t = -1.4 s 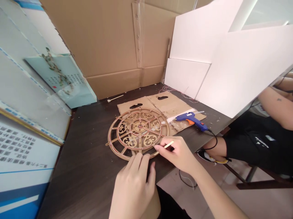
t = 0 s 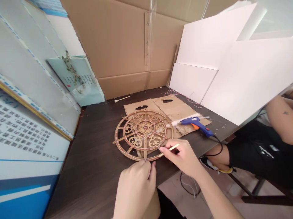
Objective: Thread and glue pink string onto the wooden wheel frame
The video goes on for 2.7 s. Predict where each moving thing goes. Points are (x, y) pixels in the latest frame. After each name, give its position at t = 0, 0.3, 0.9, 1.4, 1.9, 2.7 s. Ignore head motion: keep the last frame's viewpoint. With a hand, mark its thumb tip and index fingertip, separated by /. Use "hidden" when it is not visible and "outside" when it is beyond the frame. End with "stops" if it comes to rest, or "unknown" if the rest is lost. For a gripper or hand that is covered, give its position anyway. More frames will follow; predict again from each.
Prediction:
left hand: (147, 162)/(148, 179) (146, 162)/(144, 178) (151, 166)/(144, 184) (151, 167)/(146, 183) stops

